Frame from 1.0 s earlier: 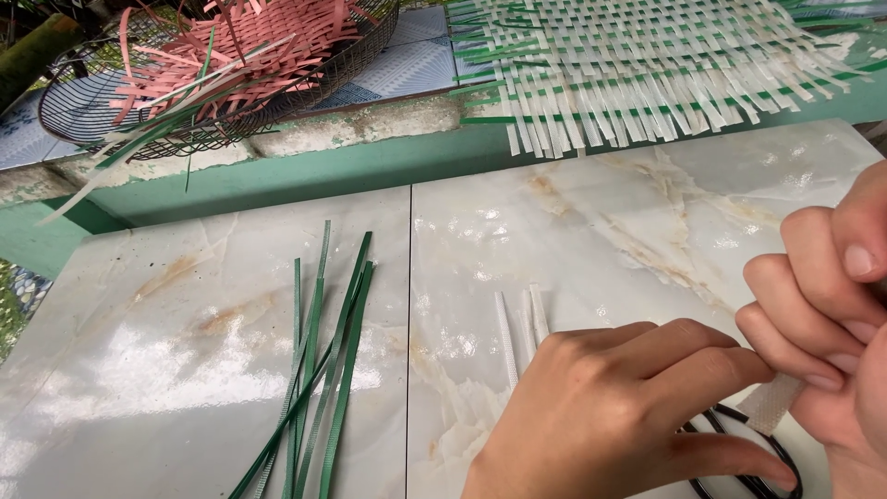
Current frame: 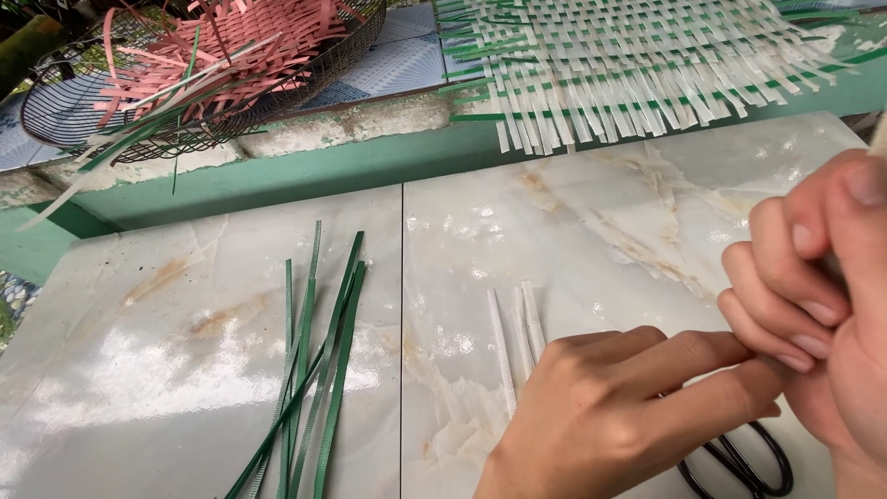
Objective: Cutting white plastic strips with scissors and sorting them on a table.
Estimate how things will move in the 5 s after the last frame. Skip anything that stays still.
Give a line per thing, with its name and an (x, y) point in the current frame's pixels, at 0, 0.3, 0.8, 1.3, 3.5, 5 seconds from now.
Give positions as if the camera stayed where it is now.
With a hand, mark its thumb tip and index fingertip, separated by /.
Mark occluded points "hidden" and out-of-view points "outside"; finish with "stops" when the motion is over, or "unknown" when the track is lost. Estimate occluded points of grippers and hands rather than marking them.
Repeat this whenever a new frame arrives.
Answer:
bundle of white plastic strips: (845, 277) (862, 278) (851, 265) hidden (762, 340) (461, 245)
left hand: (716, 355)/(771, 380) (703, 372)/(772, 388) (761, 378)/(777, 382) (744, 450)/(786, 381) (776, 390)/(748, 327) (307, 245)/(268, 188)
right hand: (833, 175)/(808, 247) (864, 186)/(825, 240) (844, 183)/(812, 232) outside/(857, 254) (883, 190)/outside (564, 335)/(627, 362)

